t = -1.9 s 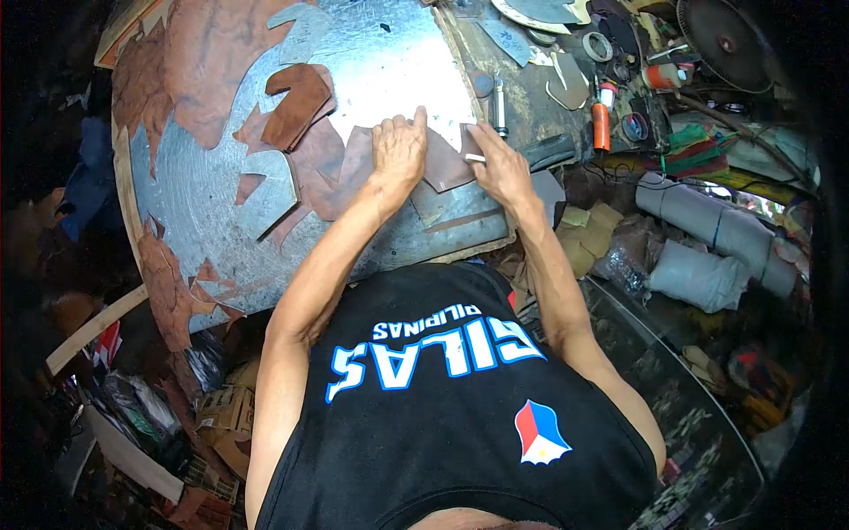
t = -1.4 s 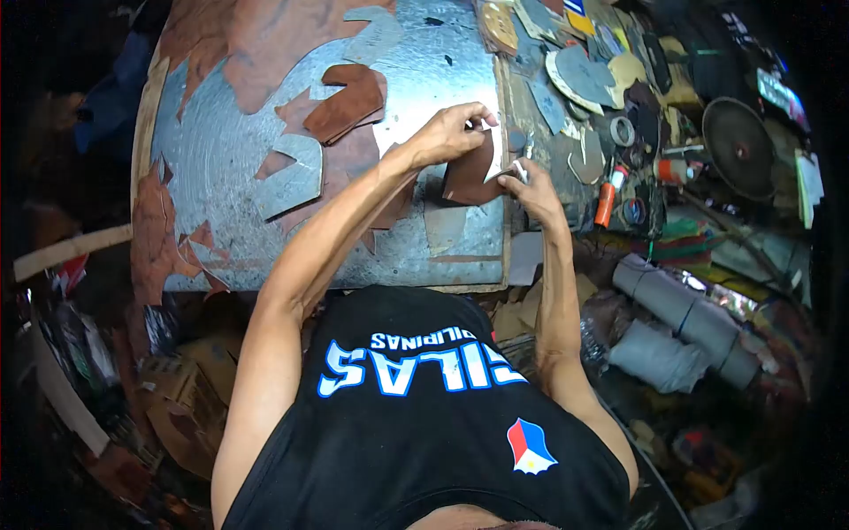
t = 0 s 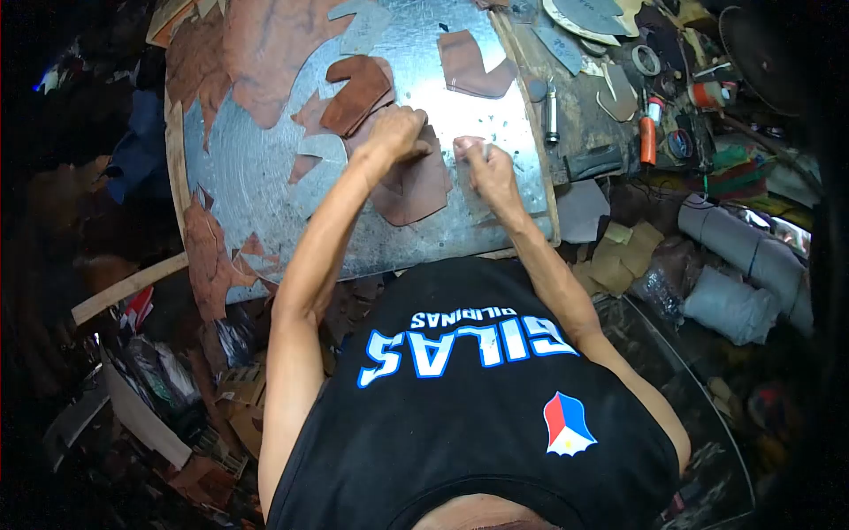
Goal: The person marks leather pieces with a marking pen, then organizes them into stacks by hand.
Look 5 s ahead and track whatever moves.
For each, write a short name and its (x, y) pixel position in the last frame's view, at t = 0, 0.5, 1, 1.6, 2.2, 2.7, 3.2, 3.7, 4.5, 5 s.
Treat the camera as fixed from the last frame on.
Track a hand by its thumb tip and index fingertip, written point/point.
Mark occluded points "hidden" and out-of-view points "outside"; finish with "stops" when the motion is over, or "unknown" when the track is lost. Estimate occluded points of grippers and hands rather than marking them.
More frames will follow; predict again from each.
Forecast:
white marking pen: (467, 143) (462, 187) (459, 185) (478, 173) (454, 165) (465, 161) (466, 155) (418, 193) (478, 88) (420, 89)
stack of V-shaped brown leather pieces: (414, 185) (403, 181) (403, 181) (407, 157) (399, 147) (397, 147) (377, 147) (306, 146) (347, 164) (369, 168)
left hand: (425, 148)/(419, 123) (425, 131)/(418, 115) (425, 130)/(420, 115) (423, 195)/(415, 163) (421, 186)/(413, 178) (415, 176)/(410, 170) (360, 142)/(364, 138) (287, 159)/(296, 143) (327, 136)/(336, 131) (333, 115)/(382, 94)
right hand: (468, 149)/(461, 148) (448, 189)/(449, 183) (445, 190)/(447, 187) (464, 172)/(464, 171) (444, 164)/(446, 161) (451, 155)/(457, 162) (439, 146)/(441, 139) (414, 189)/(405, 170) (449, 99)/(425, 97) (397, 92)/(387, 85)

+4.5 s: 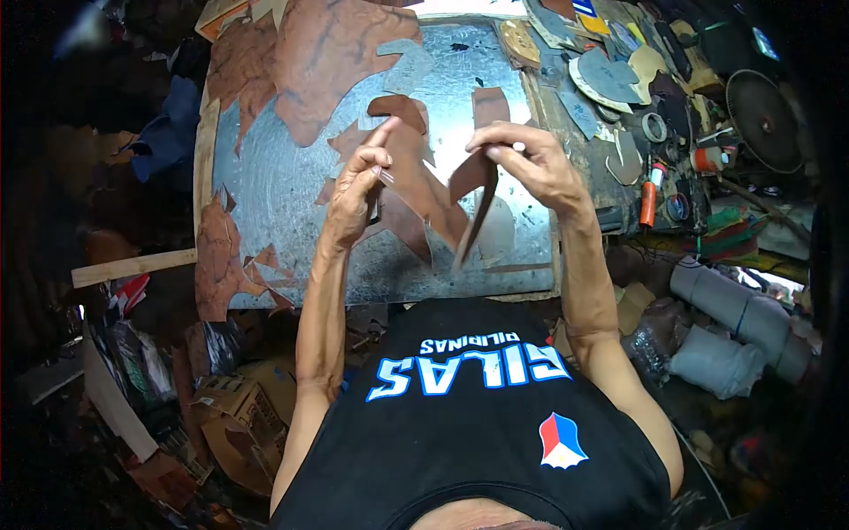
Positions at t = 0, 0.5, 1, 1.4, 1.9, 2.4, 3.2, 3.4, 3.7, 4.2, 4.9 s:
white marking pen: (517, 147) (465, 140) (468, 153) (471, 164) (462, 178) (536, 114) (552, 131) (548, 120) (537, 128) (532, 145) (524, 161)
stack of V-shaped brown leather pieces: (491, 107) (491, 107) (491, 107) (491, 107) (491, 107) (491, 107) (526, 128) (537, 125) (526, 126) (523, 125) (488, 138)
stack of V-shaped brown leather pieces: (427, 192) (437, 199) (404, 172) (423, 210) (432, 220) (476, 102) (510, 135) (516, 135) (508, 133) (506, 129) (482, 141)
left hand: (377, 166)/(387, 163) (388, 148)/(431, 137) (364, 137)/(396, 131) (445, 174)/(463, 167) (429, 166)/(442, 189) (428, 98)/(440, 103) (498, 144)/(489, 112) (503, 134)/(503, 95) (497, 144)/(498, 132) (502, 146)/(498, 132) (483, 142)/(474, 133)
right hand: (492, 153)/(472, 148) (446, 139)/(436, 131) (502, 153)/(491, 146) (439, 172)/(429, 167) (432, 186)/(427, 154) (520, 109)/(512, 98) (545, 132)/(551, 123) (542, 125)/(537, 108) (533, 130)/(530, 108) (520, 146)/(534, 124) (523, 153)/(514, 153)

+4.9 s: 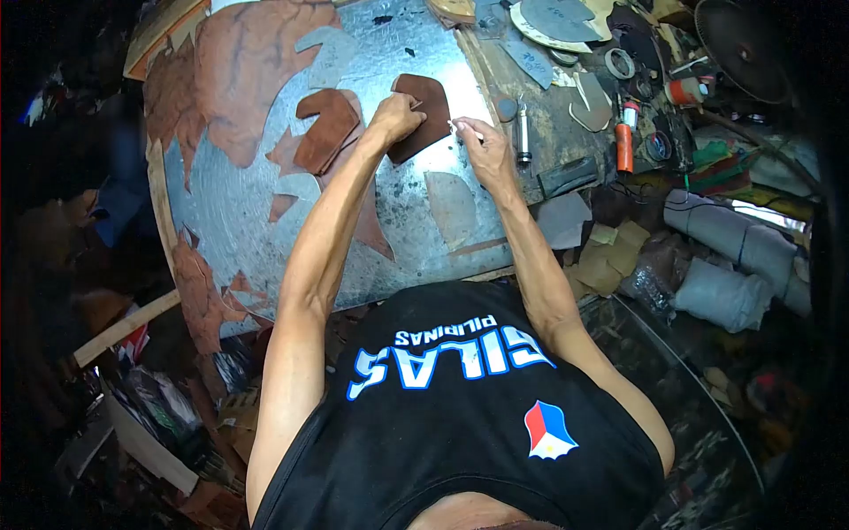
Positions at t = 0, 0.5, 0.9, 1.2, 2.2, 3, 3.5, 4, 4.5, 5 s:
white marking pen: (470, 131) (458, 138) (473, 134) (506, 120) (498, 86) (411, 121) (391, 113) (398, 132) (408, 146) (480, 182)
stack of V-shaped brown leather pieces: (426, 114) (428, 115) (430, 114) (443, 137) (439, 86) stops
stack of V-shaped brown leather pieces: (426, 114) (429, 115) (431, 113) (443, 137) (439, 86) stops
stack of notched brown leather pieces: (328, 129) (328, 129) (328, 129) (328, 129) (326, 118) (328, 117) (330, 112) (344, 118) (360, 137) (332, 164)
stack of notched brown leather pieces: hidden hidden hidden hidden hidden hidden hidden (370, 137) (384, 154) (431, 171)
left hand: (424, 117)/(415, 108) (425, 114)/(415, 105) (425, 115)/(416, 108) (434, 141)/(433, 129) (338, 142)/(315, 128) (336, 152)/(320, 128) (335, 144)/(317, 119) (351, 150)/(335, 122) (377, 159)/(355, 125) (311, 173)/(315, 162)
right hand: (466, 123)/(458, 124) (451, 133)/(449, 128) (462, 129)/(460, 127) (505, 108)/(499, 109) (479, 84)/(488, 86) (397, 122)/(399, 117) (375, 113)/(373, 113) (379, 111)/(385, 118) (388, 160)/(386, 145) (456, 184)/(461, 183)

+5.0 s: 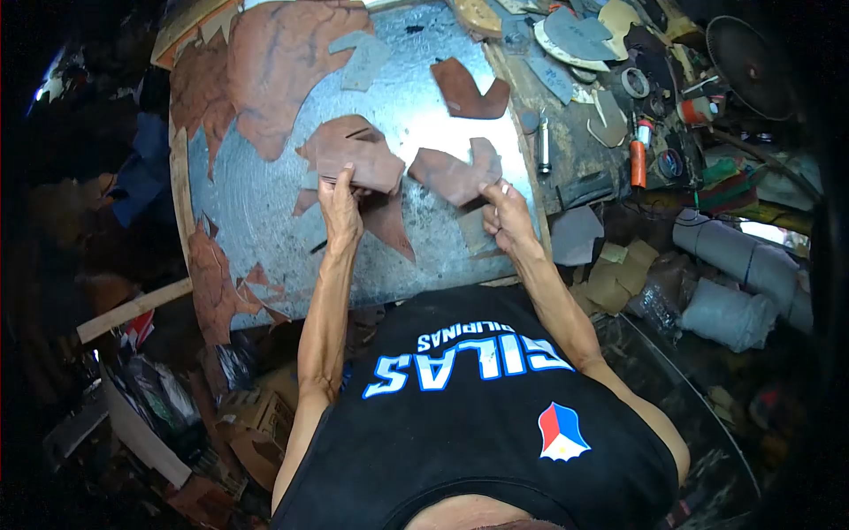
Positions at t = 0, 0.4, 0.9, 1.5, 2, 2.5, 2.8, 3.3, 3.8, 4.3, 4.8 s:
white marking pen: (504, 188) (501, 201) (511, 190) (514, 201) (518, 201) (516, 202) (516, 201) (510, 204) (504, 207) (489, 193) (479, 194)
stack of notched brown leather pieces: (362, 162) (389, 196) (411, 206) stops
stack of notched brown leather pieces: (456, 176) (465, 173) (473, 164) stops
gray notched pattern template: (312, 223) (312, 223) (312, 223) (324, 205) (319, 210) (311, 207) (255, 210) (283, 216) (303, 220) stops
left hand: (343, 167)/(346, 158) (387, 223)/(398, 221) (440, 229)/(455, 235) (354, 229)/(326, 204) (345, 227)/(323, 204) (332, 230)/(313, 199) (212, 211)/(252, 189) (258, 221)/(262, 204) (437, 189)/(443, 175) (455, 184)/(458, 169) (451, 185)/(457, 170)
right hand: (482, 189)/(486, 188) (480, 197)/(481, 202) (493, 185)/(494, 194) (495, 193)/(494, 209) (500, 194)/(497, 207) (500, 194)/(498, 206) (501, 192)/(499, 205) (506, 187)/(497, 201) (514, 194)/(499, 201) (481, 193)/(479, 186) (473, 192)/(473, 187)

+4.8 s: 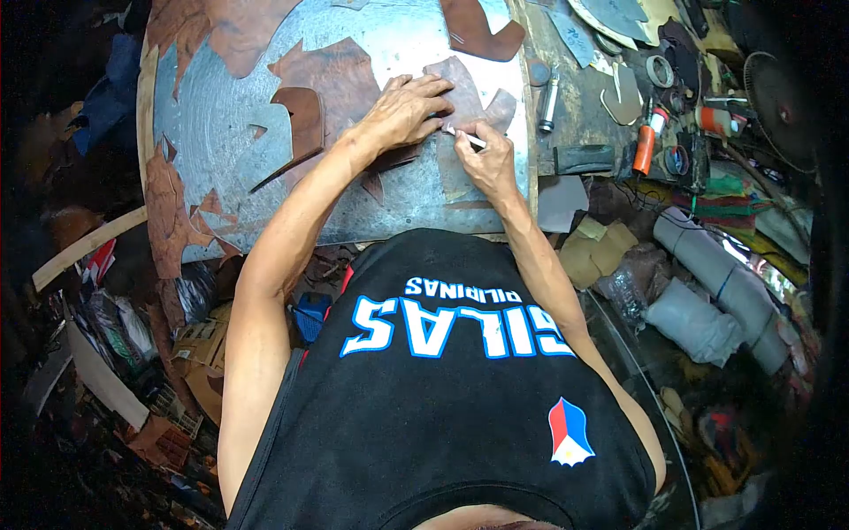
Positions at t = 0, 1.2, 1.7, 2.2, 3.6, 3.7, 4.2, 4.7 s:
white marking pen: (468, 138) (544, 123) (533, 135) (492, 131) (493, 131) (492, 128) (521, 136) (508, 136)
stack of notched brown leather pieces: (468, 103) (486, 96) (487, 105) (483, 99) (485, 99) (486, 99) (477, 91) (474, 84)
left hand: (438, 123)/(448, 107) (487, 130)/(479, 105) (483, 97)/(483, 85) (462, 86)/(477, 79) (469, 91)/(496, 69) (464, 96)/(496, 74) (473, 119)/(499, 97) (481, 104)/(491, 86)
right hand: (462, 134)/(464, 129) (541, 121)/(545, 106) (526, 132)/(521, 116) (479, 129)/(480, 126) (483, 127)/(484, 123) (484, 127)/(484, 121) (511, 134)/(509, 128) (500, 131)/(496, 121)

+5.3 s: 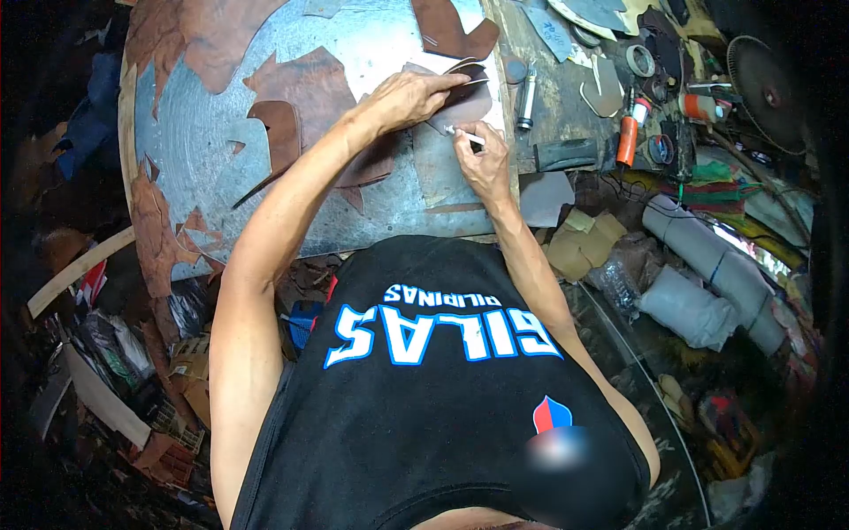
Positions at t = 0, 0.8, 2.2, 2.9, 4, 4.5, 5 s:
white marking pen: (468, 136) (506, 154) (410, 160) (408, 165) (433, 148) (419, 155) (406, 160)
stack of notched brown leather pieces: (370, 164) (370, 164) (369, 140) (372, 145) (369, 127) (372, 135) (370, 143)
stack of notched brown leather pieces: (460, 99) (455, 104) (442, 101) stops
left hand: (444, 94)/(466, 76) (440, 96)/(451, 77) (386, 179)/(363, 159) (359, 146)/(366, 106) (382, 149)/(389, 119) (379, 144)/(379, 118) (360, 141)/(370, 118)
right hand: (459, 135)/(462, 131) (499, 147)/(492, 140) (399, 163)/(396, 159) (393, 169)/(395, 167) (421, 145)/(413, 145) (411, 154)/(406, 153) (391, 164)/(393, 161)

